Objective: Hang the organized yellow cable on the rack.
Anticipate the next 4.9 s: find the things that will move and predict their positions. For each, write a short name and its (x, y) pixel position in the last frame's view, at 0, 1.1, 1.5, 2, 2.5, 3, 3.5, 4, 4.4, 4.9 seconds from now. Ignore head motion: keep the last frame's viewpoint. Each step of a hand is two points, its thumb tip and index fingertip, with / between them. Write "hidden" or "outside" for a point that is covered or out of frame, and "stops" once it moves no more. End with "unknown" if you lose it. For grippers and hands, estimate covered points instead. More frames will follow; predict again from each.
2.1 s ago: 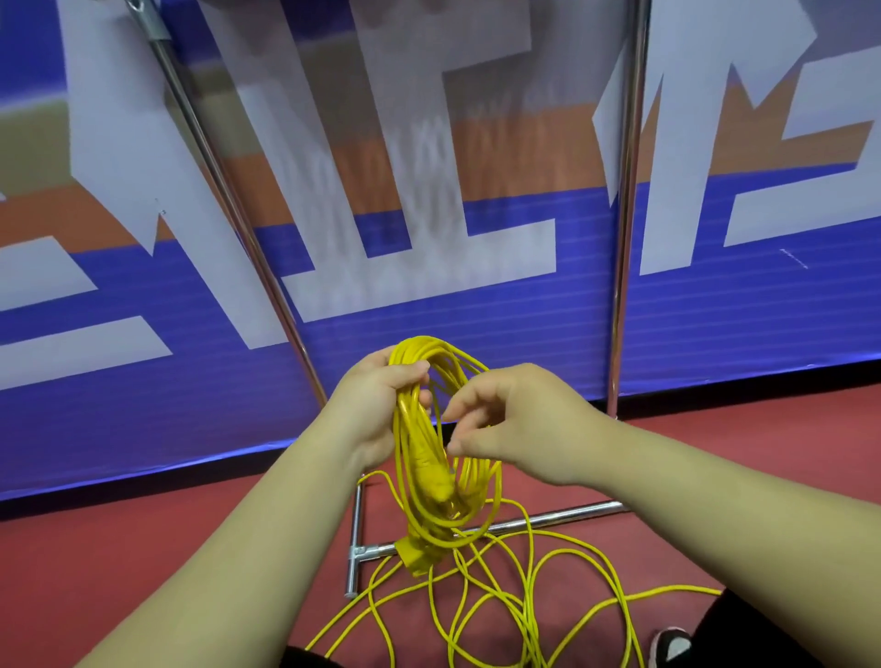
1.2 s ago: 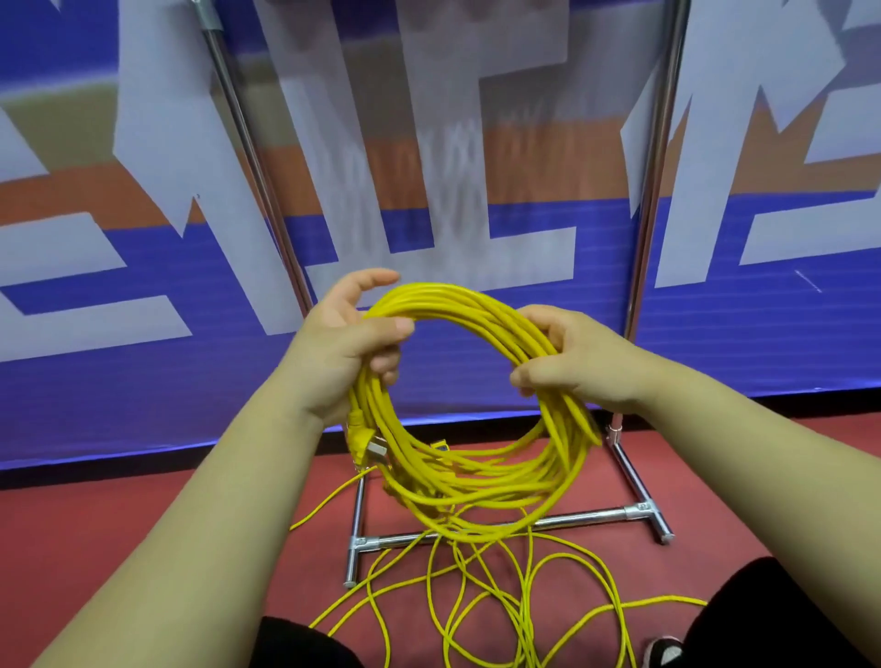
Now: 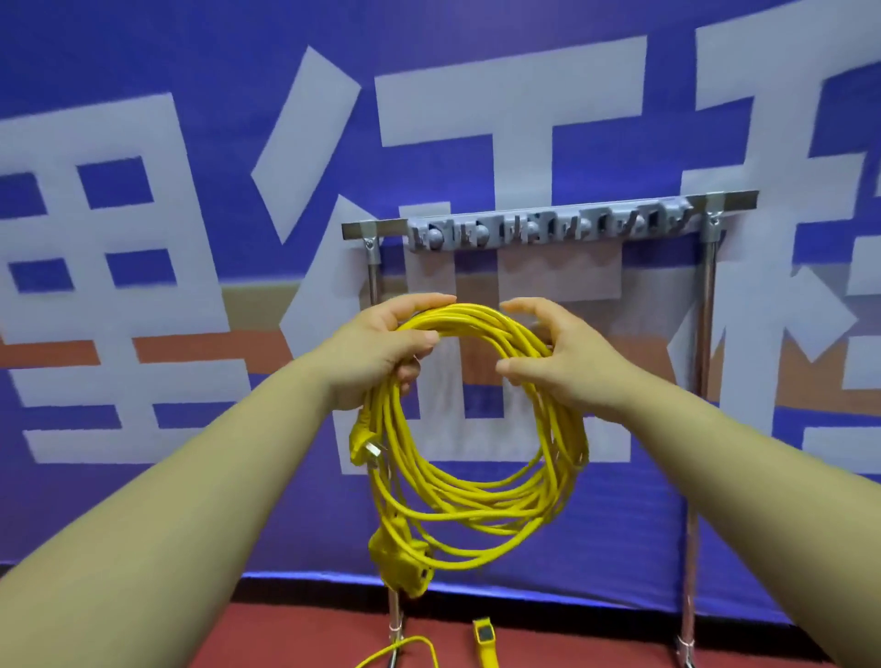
yellow extension cable with multi-outlet head: (468, 441) (442, 305) (443, 316) (441, 323) (439, 317) (443, 324) (447, 323) stops
left hand: (436, 340)/(458, 306) (413, 209)/(423, 193) (415, 225)/(426, 209) (406, 220)/(414, 203) (409, 222)/(418, 212) (409, 234)/(415, 222) (410, 230)/(411, 224) (411, 232)/(413, 223) (408, 240)/(412, 221) (413, 249)/(410, 216)
right hand: (494, 368)/(498, 306) (460, 214)/(459, 186) (466, 216)/(460, 196) (477, 221)/(469, 206) (475, 232)/(477, 214) (474, 239)/(470, 221) (478, 233)/(467, 214) (485, 232)/(472, 219) (479, 243)/(466, 221) (464, 257)/(470, 211)

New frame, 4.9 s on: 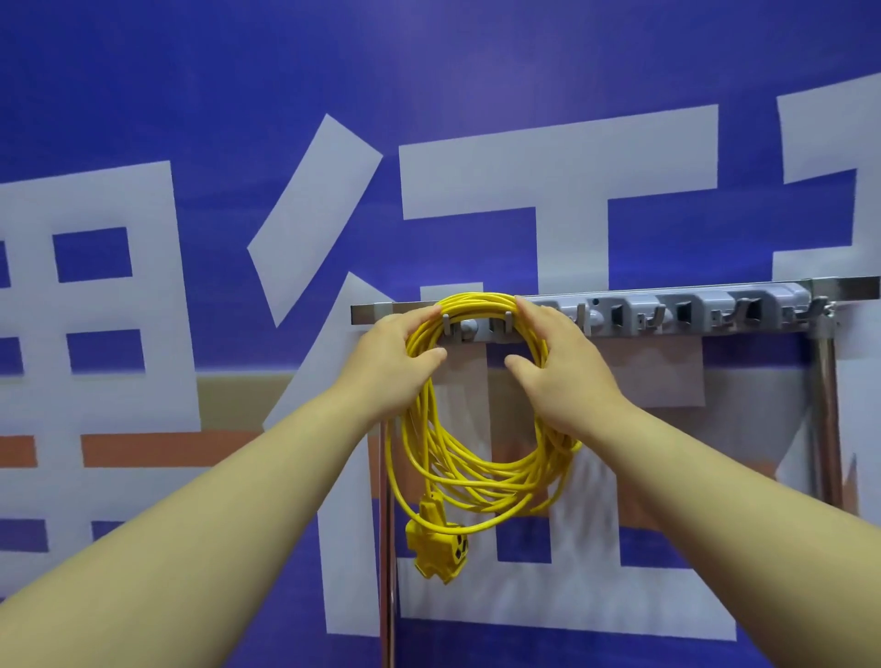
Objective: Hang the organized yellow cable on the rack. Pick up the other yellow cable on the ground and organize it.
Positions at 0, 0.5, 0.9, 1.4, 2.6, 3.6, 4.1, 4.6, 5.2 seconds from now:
left hand: (442, 341)/(438, 298) (453, 438)/(437, 364) outside/(559, 556) outside outside outside outside outside outside
right hand: (510, 353)/(516, 293) (546, 416)/(567, 333) (661, 625)/(657, 508) outside outside outside outside outside outside

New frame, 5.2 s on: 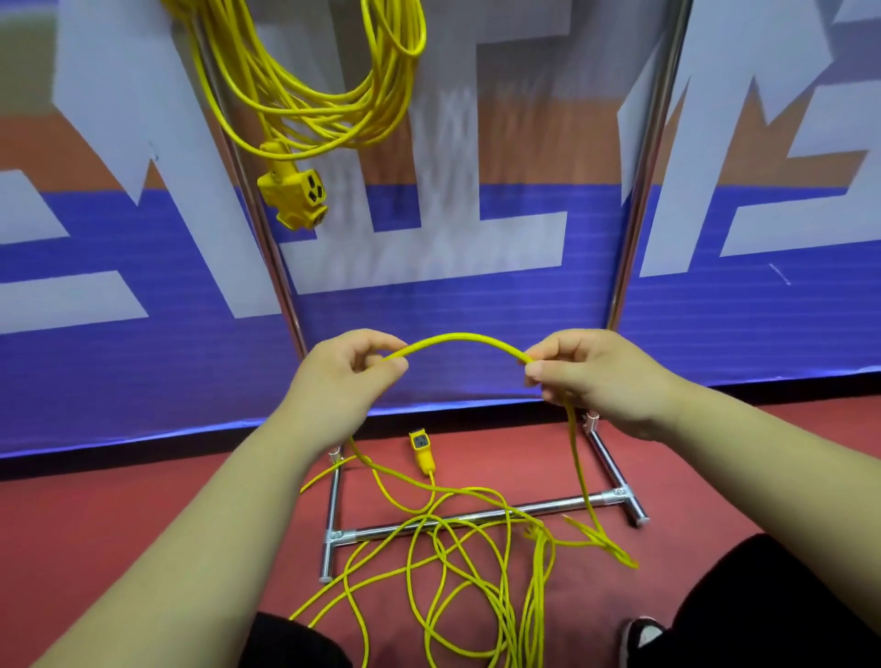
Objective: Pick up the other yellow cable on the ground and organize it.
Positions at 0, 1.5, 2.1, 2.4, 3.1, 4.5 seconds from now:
yellow extension cable with small socket: (461, 530) (491, 533) (478, 522) (484, 514) (485, 495) (473, 505)
left hand: (400, 358)/(406, 352) (452, 358)/(465, 374) (447, 395)/(458, 353) (450, 347)/(457, 362) (424, 315)/(438, 305) (426, 323)/(443, 316)
right hand: (528, 372)/(526, 373) (532, 390)/(527, 366) (544, 392)/(539, 386) (552, 399)/(539, 380) (542, 361)/(527, 338) (526, 371)/(510, 340)

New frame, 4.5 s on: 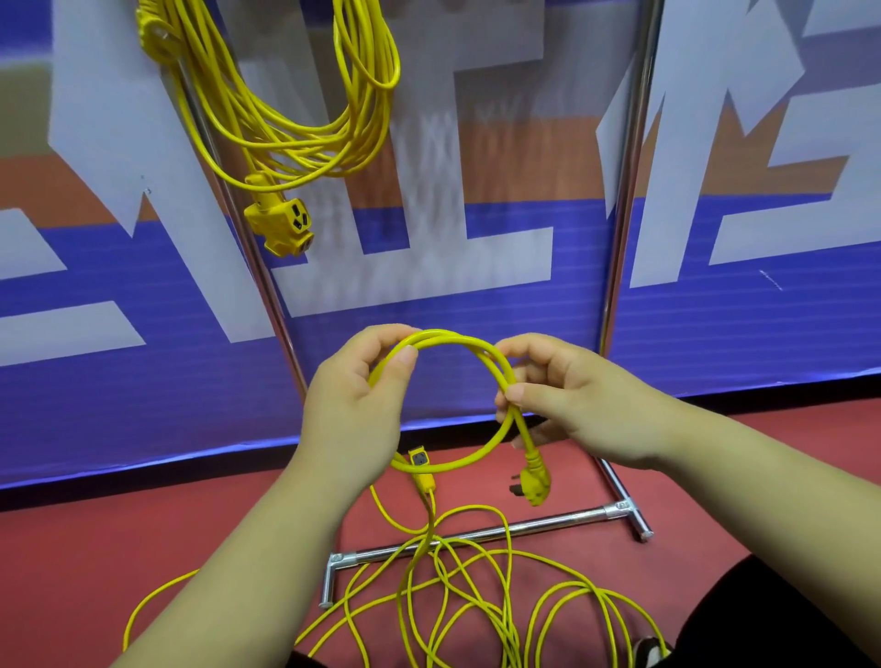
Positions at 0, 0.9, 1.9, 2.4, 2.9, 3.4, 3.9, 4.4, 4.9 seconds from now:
left hand: (406, 347)/(421, 340) (399, 364)/(419, 356) (407, 363)/(431, 352) (427, 384)/(440, 389) (433, 411)/(440, 389) (366, 356)/(382, 344) (394, 369)/(410, 353) (449, 411)/(452, 387) (429, 401)/(440, 414)
right hand: (508, 391)/(490, 360) (506, 396)/(505, 359) (498, 408)/(502, 389) (504, 382)/(496, 363) (531, 366)/(525, 343) (524, 424)/(525, 431) (513, 404)/(513, 408) (501, 381)/(502, 348) (512, 392)/(501, 375)

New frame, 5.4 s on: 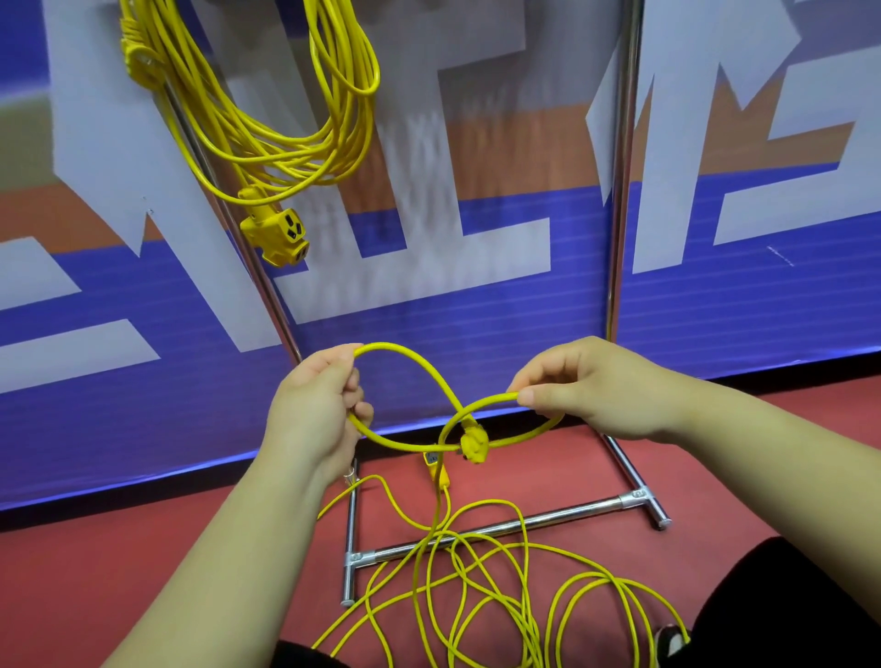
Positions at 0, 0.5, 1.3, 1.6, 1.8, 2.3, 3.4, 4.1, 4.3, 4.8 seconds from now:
yellow extension cable with small socket: (461, 530) (458, 531) (463, 538) (468, 534) (467, 535) (469, 539) (471, 542) (474, 551) (479, 547) (495, 543)
left hand: (348, 355)/(365, 347) (364, 375)/(378, 360) (399, 382)/(418, 365) (406, 375)/(423, 354) (401, 378)/(415, 356) (393, 396)/(404, 383) (352, 350)/(362, 338) (423, 383)/(435, 371) (442, 440)/(446, 432) (531, 463)/(530, 437)
right hand: (517, 394)/(510, 400) (515, 409)/(508, 415) (510, 398)/(520, 371) (500, 399)/(490, 400) (506, 381)/(488, 379) (546, 364)/(538, 359) (528, 413)/(530, 406) (497, 366)/(488, 382) (528, 320)/(510, 333) (580, 282)/(563, 285)

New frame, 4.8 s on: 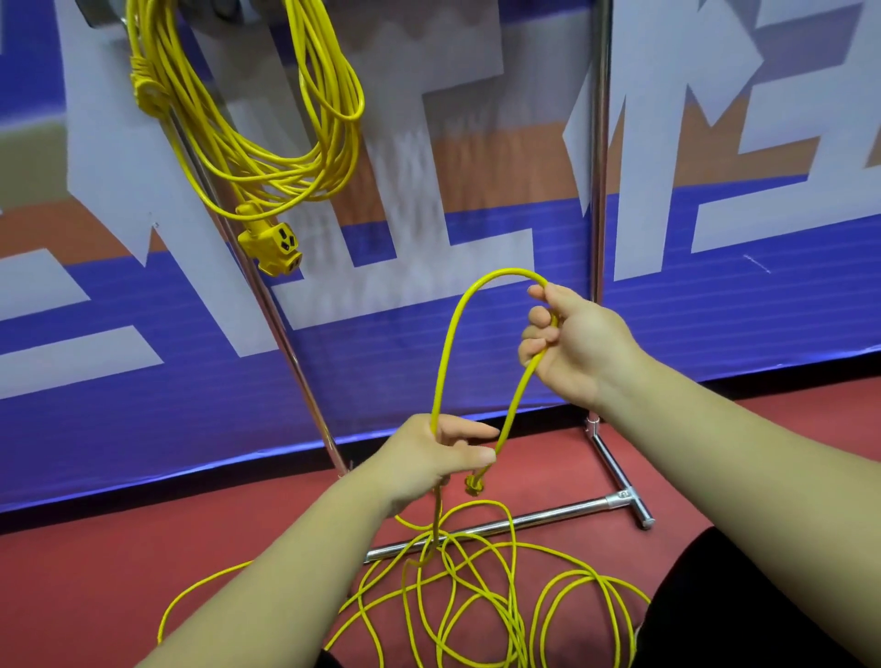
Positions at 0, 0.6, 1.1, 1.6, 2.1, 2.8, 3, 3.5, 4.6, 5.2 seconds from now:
yellow extension cable with small socket: (465, 530) (458, 525) (446, 534) (443, 534) (440, 523) (437, 530) (433, 535) (430, 535) (451, 522) (443, 527)
left hand: (499, 457)/(501, 434) (454, 418)/(450, 433) (399, 399)/(418, 385) (374, 403)/(392, 379) (369, 379)/(401, 426) (382, 363)/(384, 377) (352, 334)/(392, 365) (378, 352)/(381, 357) (423, 393)/(442, 402) (360, 343)/(368, 358)
right hand: (546, 290)/(530, 292) (513, 361)/(506, 329) (475, 410)/(474, 418) (487, 376)/(476, 385) (474, 344)/(464, 339) (469, 476)/(455, 472) (465, 475)/(467, 474) (412, 472)/(431, 460) (496, 331)/(477, 351) (461, 475)/(450, 462)

